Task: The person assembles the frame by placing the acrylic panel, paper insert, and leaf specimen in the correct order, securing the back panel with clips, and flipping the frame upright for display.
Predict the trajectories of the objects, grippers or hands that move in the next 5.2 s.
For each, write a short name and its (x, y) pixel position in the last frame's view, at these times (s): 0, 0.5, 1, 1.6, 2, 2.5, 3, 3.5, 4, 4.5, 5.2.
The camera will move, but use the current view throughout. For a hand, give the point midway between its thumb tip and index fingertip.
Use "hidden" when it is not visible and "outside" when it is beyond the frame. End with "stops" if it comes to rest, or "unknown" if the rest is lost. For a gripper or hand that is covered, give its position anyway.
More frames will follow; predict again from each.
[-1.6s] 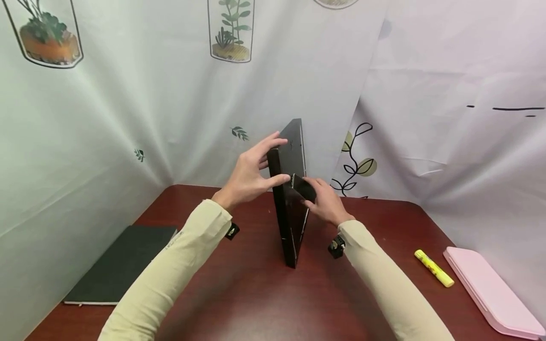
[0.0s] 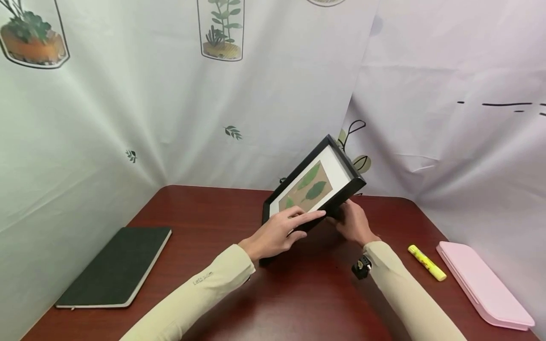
black picture frame with leaves: (307, 191) (305, 193) (304, 193) (304, 195) (301, 196) (297, 200) (286, 202) (287, 202) (282, 205) (282, 204) (288, 194)
left hand: (313, 226) (299, 230) (294, 233) (301, 234) (308, 233) (321, 232) (323, 229) (267, 212) (236, 192) (232, 204) (240, 203)
right hand: (327, 214) (335, 219) (339, 222) (353, 192) (369, 174) (351, 177) (332, 184) (329, 179) (324, 178) (323, 197) (326, 200)

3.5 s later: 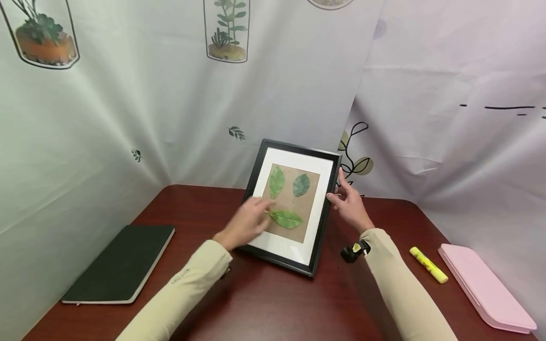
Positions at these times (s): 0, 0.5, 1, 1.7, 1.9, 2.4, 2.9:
left hand: (269, 212) (239, 192) (236, 204) (244, 203) (247, 201) (245, 207) (242, 225)
right hand: (332, 180) (327, 179) (326, 198) (329, 201) (332, 201) (330, 203) (328, 220)

